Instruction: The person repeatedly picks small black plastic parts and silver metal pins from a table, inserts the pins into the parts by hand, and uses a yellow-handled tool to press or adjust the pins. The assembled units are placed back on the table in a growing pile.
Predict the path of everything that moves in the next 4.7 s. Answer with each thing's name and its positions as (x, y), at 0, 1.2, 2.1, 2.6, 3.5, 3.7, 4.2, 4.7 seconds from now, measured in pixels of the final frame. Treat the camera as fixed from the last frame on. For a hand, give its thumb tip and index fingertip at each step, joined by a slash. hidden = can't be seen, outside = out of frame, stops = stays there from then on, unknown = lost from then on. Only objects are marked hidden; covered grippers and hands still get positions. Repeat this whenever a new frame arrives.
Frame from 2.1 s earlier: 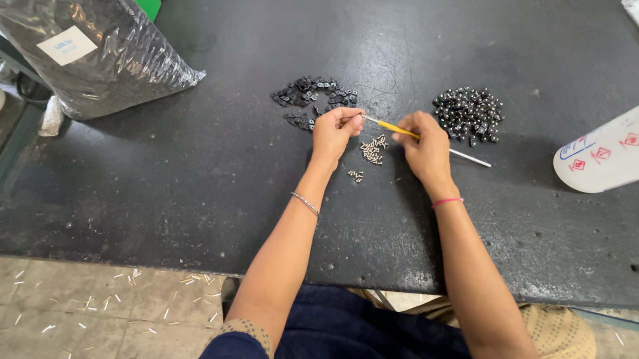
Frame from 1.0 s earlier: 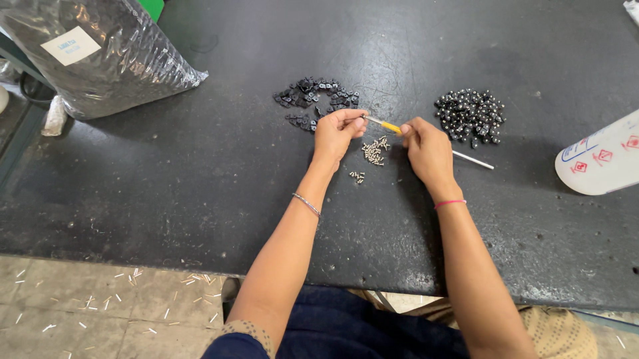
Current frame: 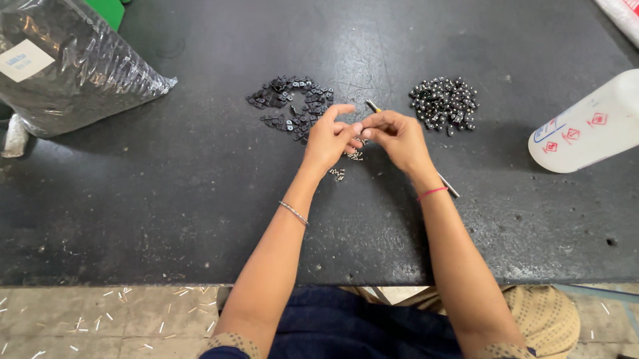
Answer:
small black plastic part: hidden (288, 123) (351, 138) (373, 152) (381, 161) (384, 158) (370, 124) (371, 132)
left hand: (359, 126)/(354, 110) (287, 127)/(285, 121) (349, 143)/(347, 134) (369, 157)/(367, 149) (376, 165)/(375, 158) (378, 162)/(378, 158) (364, 130)/(362, 123) (369, 140)/(373, 123)
right hand: (367, 130)/(365, 122) (352, 154)/(349, 144) (379, 153)/(381, 146) (392, 156)/(390, 149) (385, 164)/(386, 153) (389, 160)/(389, 154) (404, 156)/(404, 145) (401, 161)/(403, 156)

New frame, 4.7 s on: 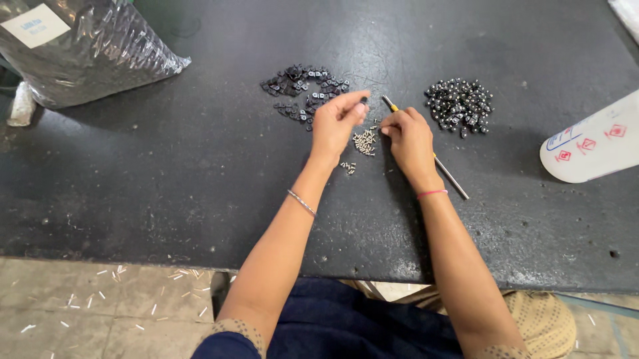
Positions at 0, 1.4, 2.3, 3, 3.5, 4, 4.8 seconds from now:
small black plastic part: (364, 101) (397, 119) hidden hidden hidden hidden hidden
small black plastic part: hidden hidden hidden (373, 110) (380, 117) (380, 116) (392, 121)
left hand: (363, 107)/(366, 94) (394, 122)/(391, 120) (335, 125)/(344, 121) (368, 116)/(369, 108) (375, 123)/(375, 113) (376, 121)/(376, 112) (389, 126)/(385, 121)
right hand: (387, 126)/(388, 121) (403, 119)/(404, 117) (407, 124)/(407, 117) (396, 130)/(393, 123) (400, 123)/(399, 119) stops

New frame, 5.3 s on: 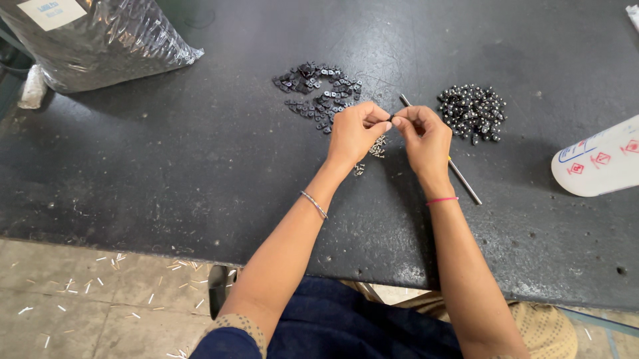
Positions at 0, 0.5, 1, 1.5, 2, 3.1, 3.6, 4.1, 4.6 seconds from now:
small black plastic part: (391, 119) (391, 121) (374, 103) (379, 109) (384, 114) (383, 124) (416, 103) hidden hidden
left hand: (389, 123)/(385, 118) (388, 124)/(386, 119) (367, 102)/(363, 102) (377, 116)/(377, 107) (382, 119)/(380, 114) (379, 128)/(378, 123) (351, 105)/(354, 93) (336, 124)/(339, 113) (341, 121)/(337, 116)
right hand: (397, 119)/(401, 117) (395, 117)/(396, 115) (383, 132)/(382, 121) (391, 115)/(394, 112) (390, 116)/(394, 115) (391, 123)/(392, 121) (426, 106)/(429, 105) (399, 118)/(399, 109) (376, 132)/(375, 126)

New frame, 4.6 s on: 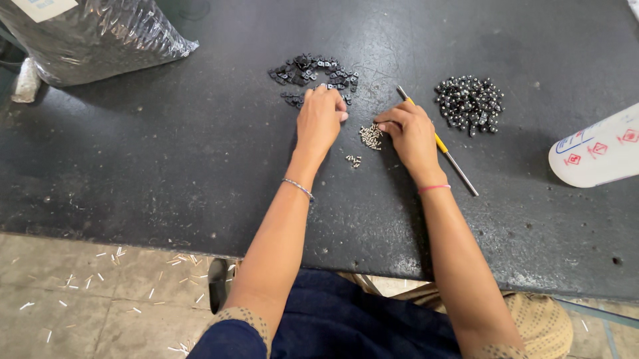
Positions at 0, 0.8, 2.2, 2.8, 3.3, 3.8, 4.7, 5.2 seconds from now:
small black plastic part: hidden (377, 106) (391, 108) (392, 109) (365, 86) (363, 82) (363, 87) (363, 89)
small silver metal pin: (375, 124) (383, 110) (393, 108) (394, 109) hidden hidden hidden hidden
left hand: (344, 115)/(340, 109) (372, 111)/(370, 103) (386, 112)/(385, 106) (386, 114)/(386, 109) (361, 90)/(361, 85) (362, 87)/(367, 81) (365, 90)/(366, 90) (365, 93)/(366, 94)
right hand: (380, 126)/(379, 119) (388, 109)/(388, 106) (394, 109)/(394, 104) (392, 112)/(395, 107) (393, 144)/(391, 132) (393, 114)/(394, 109) stops

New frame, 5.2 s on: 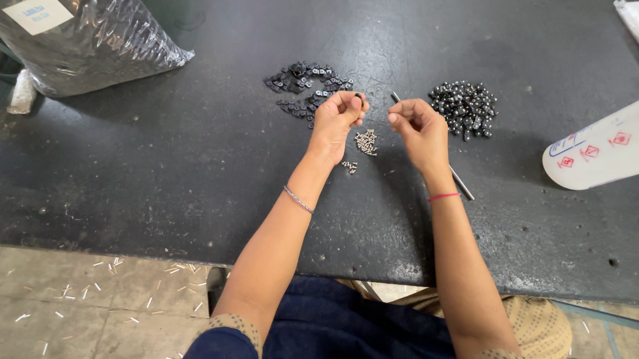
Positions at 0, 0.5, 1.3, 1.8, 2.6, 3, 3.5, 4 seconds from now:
yellow-handled metal tool: (432, 146) (432, 146) (432, 146) (432, 146) (432, 146) (432, 143) (418, 134) (417, 132)
small black plastic part: (358, 96) (381, 104) (388, 114) (388, 117) (385, 110) (364, 96) (351, 93) (354, 97)
left hand: (361, 99)/(362, 100) (374, 111)/(376, 104) (384, 118)/(383, 113) (385, 120)/(384, 117) (386, 116)/(387, 105) (364, 102)/(362, 95) (348, 96)/(353, 91) (350, 98)/(354, 94)
right hand: (390, 116)/(392, 112) (394, 111)/(396, 106) (392, 116)/(396, 112) (390, 118)/(392, 111) (390, 112)/(387, 110) (415, 123)/(421, 120) (390, 117)/(394, 110) (388, 122)/(393, 115)

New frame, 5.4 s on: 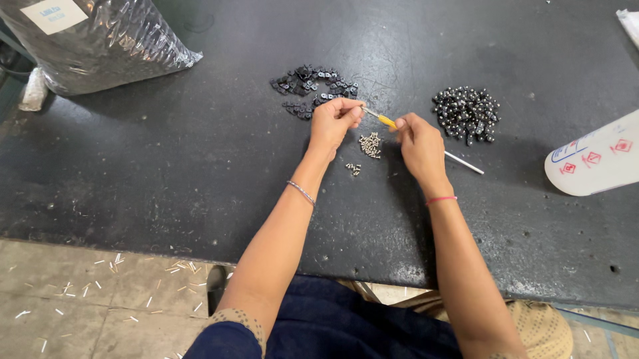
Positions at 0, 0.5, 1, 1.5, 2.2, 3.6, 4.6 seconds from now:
yellow-handled metal tool: (423, 141) (422, 140) (423, 141) (423, 141) (429, 145) (422, 162) (441, 141)
left hand: (360, 109)/(362, 104) (359, 109)/(362, 103) (360, 110)/(362, 105) (361, 111)/(363, 106) (359, 107)/(364, 102) (326, 112)/(323, 107) (360, 117)/(357, 114)
right hand: (398, 124)/(397, 128) (388, 133)/(402, 123) (391, 131)/(402, 127) (390, 131)/(401, 125) (404, 121)/(408, 127) (398, 140)/(407, 129) (376, 137)/(375, 132)

